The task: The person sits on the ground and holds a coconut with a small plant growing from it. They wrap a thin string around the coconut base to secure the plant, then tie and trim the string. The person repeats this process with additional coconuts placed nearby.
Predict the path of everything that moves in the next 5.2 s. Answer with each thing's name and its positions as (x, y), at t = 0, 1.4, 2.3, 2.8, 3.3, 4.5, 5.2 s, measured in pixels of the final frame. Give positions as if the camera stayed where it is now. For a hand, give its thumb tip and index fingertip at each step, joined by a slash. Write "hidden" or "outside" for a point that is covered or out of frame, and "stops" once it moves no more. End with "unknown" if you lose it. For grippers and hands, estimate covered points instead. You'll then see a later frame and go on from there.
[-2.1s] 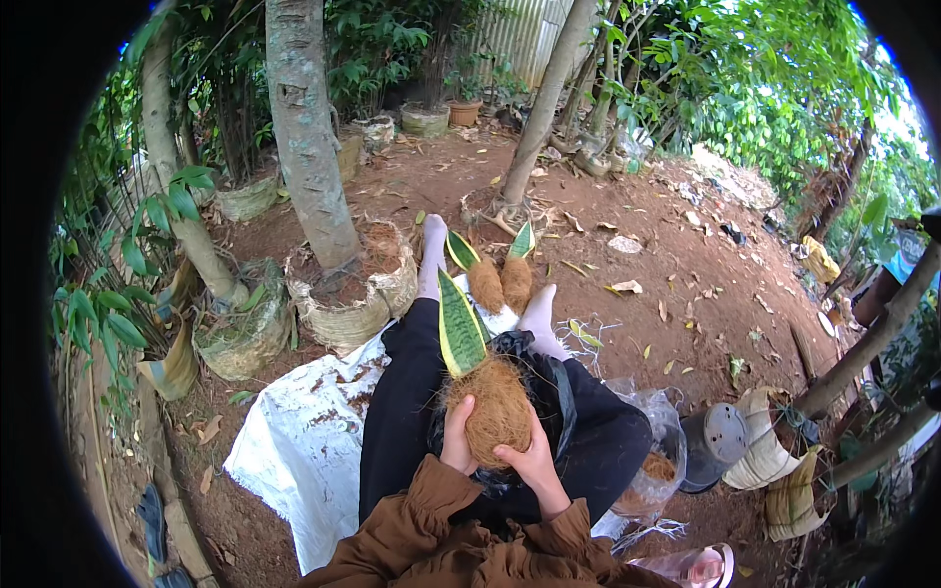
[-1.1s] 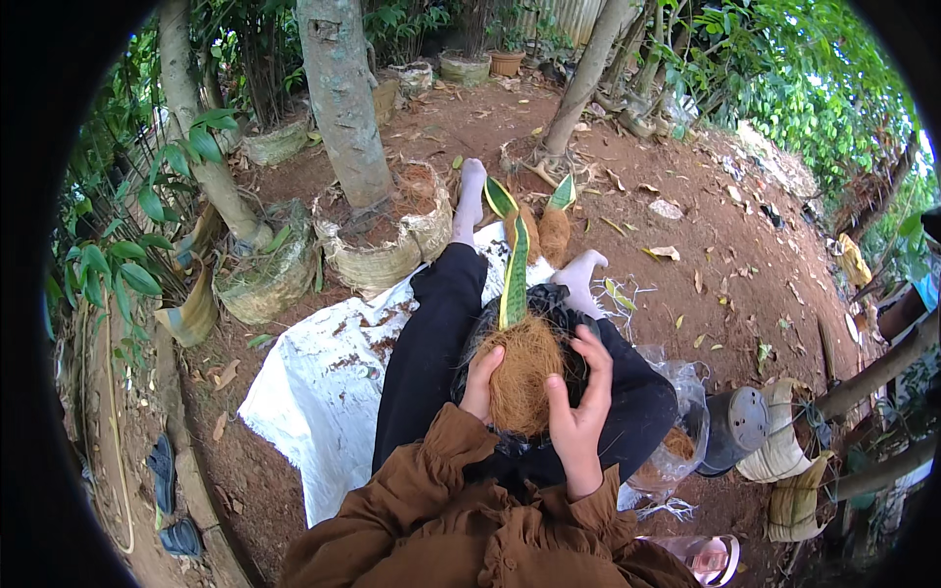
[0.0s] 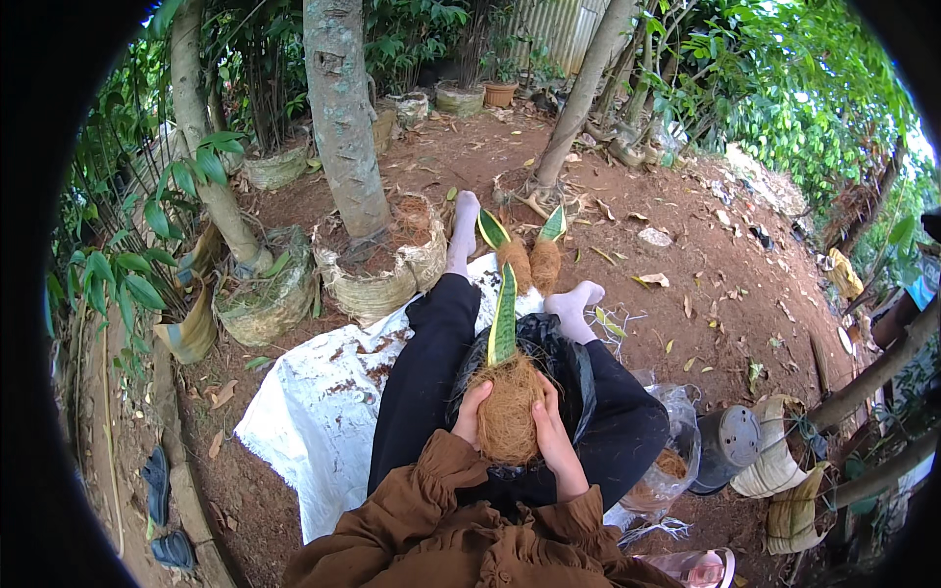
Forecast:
coconut-fibre ball with snake plant leaf: (509, 407) (511, 400) (516, 402) (541, 391) (562, 376) (486, 403) (484, 394)
left hand: (483, 381)/(516, 376) (479, 372)/(513, 366) (504, 385)/(491, 357) (489, 371)/(505, 355) (552, 420)/(505, 358) (435, 380)/(492, 369) (434, 372)/(472, 360)
right hand: (527, 404)/(537, 375) (509, 421)/(544, 383) (510, 435)/(533, 380) (552, 406)/(557, 381) (545, 405)/(599, 370) (480, 432)/(508, 387) (480, 422)/(525, 384)

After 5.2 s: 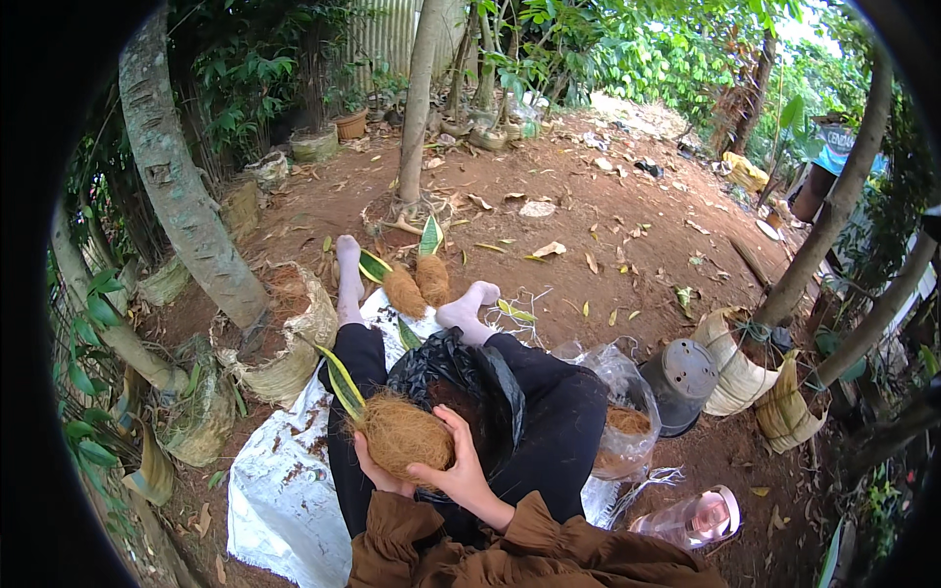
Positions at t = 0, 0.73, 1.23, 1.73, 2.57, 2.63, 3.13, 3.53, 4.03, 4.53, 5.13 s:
coconut-fibre ball with snake plant leaf: (404, 437) (428, 423) (418, 429) (402, 435) (417, 440) (417, 440) (457, 428) (453, 434) (457, 436) (476, 412) (475, 420)
right hand: (410, 466)/(437, 413) (421, 458)/(457, 405) (420, 455)/(442, 409) (405, 479)/(435, 411) (409, 477)/(422, 415) (413, 473)/(427, 412) (456, 431)/(468, 403) (457, 426)/(463, 411) (472, 437)/(467, 416) (488, 426)/(489, 405) (478, 433)/(486, 406)

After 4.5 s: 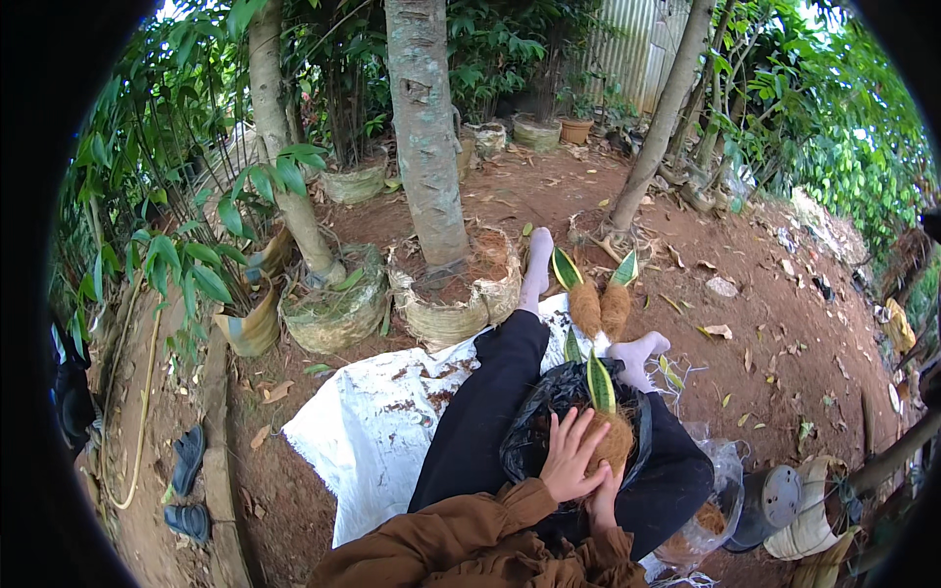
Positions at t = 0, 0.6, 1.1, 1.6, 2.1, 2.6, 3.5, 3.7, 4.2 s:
coconut-fibre ball with snake plant leaf: (606, 444) (598, 450) (580, 456) (577, 458) (568, 446) (582, 451) (578, 456) (586, 461) (601, 459)
left hand: (606, 465)/(603, 424) (594, 452)/(578, 413) (578, 437)/(580, 423) (574, 435)/(584, 428) (553, 420)/(576, 418) (569, 423)/(563, 383) (559, 408)/(585, 417) (569, 406)/(592, 419) (613, 456)/(593, 411)
right hand: (605, 461)/(614, 443) (594, 462)/(612, 443) (587, 462)/(599, 440) (593, 459)/(581, 449) (561, 462)/(603, 430) (566, 472)/(614, 438) (583, 471)/(607, 436) (600, 473)/(589, 453) (610, 467)/(593, 452)

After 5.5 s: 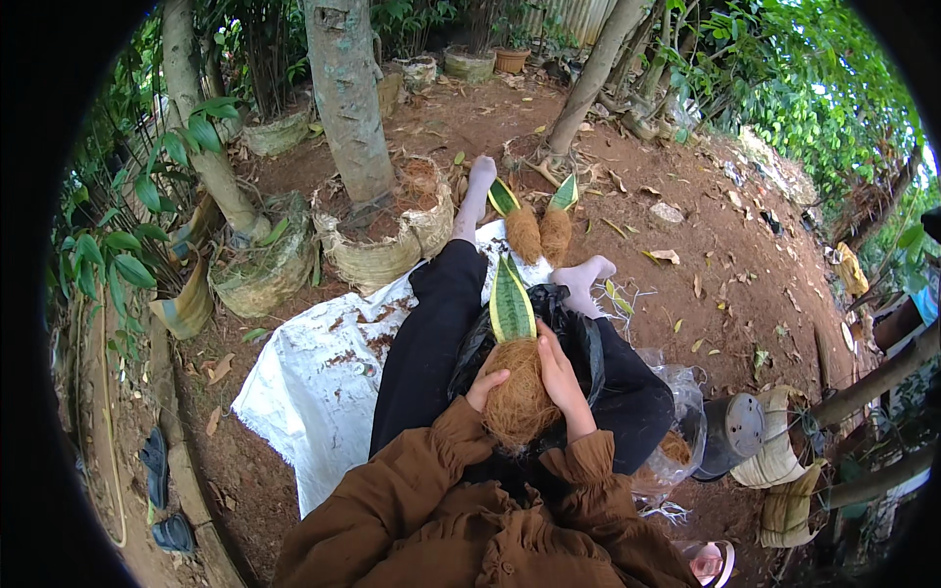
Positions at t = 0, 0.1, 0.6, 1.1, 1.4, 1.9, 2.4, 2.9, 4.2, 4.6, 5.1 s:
coconut-fibre ball with snake plant leaf: (518, 388) (517, 387) (514, 380) (511, 378) (514, 378) (506, 371) (553, 391) (548, 390) (565, 376) (570, 374) (554, 372)
left hand: (506, 371)/(523, 349) (504, 369)/(522, 349) (483, 353)/(520, 346) (481, 353)/(516, 346) (493, 355)/(523, 350) (506, 363)/(508, 338) (550, 387)/(532, 347) (522, 365)/(525, 349) (530, 379)/(540, 380) (545, 417)/(529, 371) (529, 408)/(510, 371)
right hand: (540, 337)/(540, 320) (555, 343)/(537, 329) (573, 359)/(574, 345) (554, 364)/(544, 353) (568, 360)/(551, 343) (506, 382)/(539, 342) (547, 400)/(564, 371) (564, 397)/(550, 382) (575, 389)/(563, 371) (579, 385)/(571, 368) (566, 384)/(558, 366)

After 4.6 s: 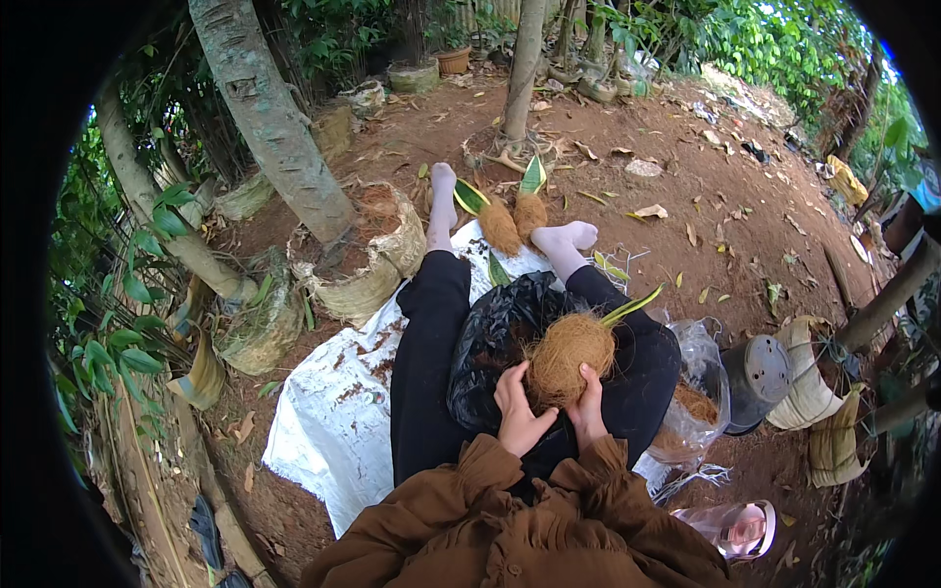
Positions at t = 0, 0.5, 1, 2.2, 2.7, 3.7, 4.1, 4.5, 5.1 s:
coconut-fibre ball with snake plant leaf: (570, 357) (554, 358) (553, 358) (541, 368) (519, 373) (516, 374) (524, 381) (525, 391) (505, 379)
left hand: (551, 407)/(524, 364) (537, 400)/(511, 367) (514, 372)/(540, 377) (495, 370)/(490, 348) (509, 371)/(518, 353) (495, 367)/(519, 355) (522, 377)/(526, 361) (519, 372)/(523, 357) (508, 368)/(514, 356)
right hand: (581, 366)/(572, 350) (567, 369)/(558, 352) (558, 374)/(566, 347) (553, 376)/(555, 353) (512, 383)/(539, 341) (572, 364)/(546, 348) (519, 390)/(548, 347) (518, 397)/(538, 353) (501, 412)/(506, 356)

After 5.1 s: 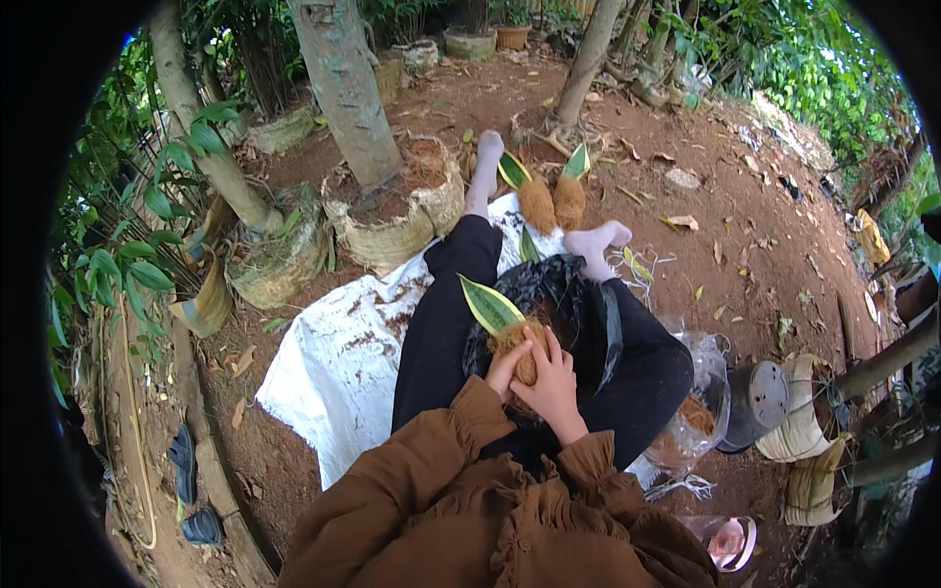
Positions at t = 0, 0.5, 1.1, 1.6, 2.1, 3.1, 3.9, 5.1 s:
coconut-fibre ball with snake plant leaf: (523, 353) (534, 363) (545, 365) (553, 358) (556, 360) (551, 355) (521, 344) (530, 362)
left hand: (528, 342)/(535, 332) (513, 336)/(541, 334) (517, 331)/(537, 328) (532, 340)/(527, 318) (525, 342)/(530, 325) (546, 353)/(543, 324) (485, 323)/(525, 313) (488, 327)/(534, 322)
right hand: (514, 385)/(531, 330) (551, 362)/(563, 331) (550, 373)/(563, 342) (554, 369)/(571, 339) (567, 368)/(575, 343) (541, 376)/(581, 333) (518, 363)/(562, 322) (517, 356)/(544, 308)

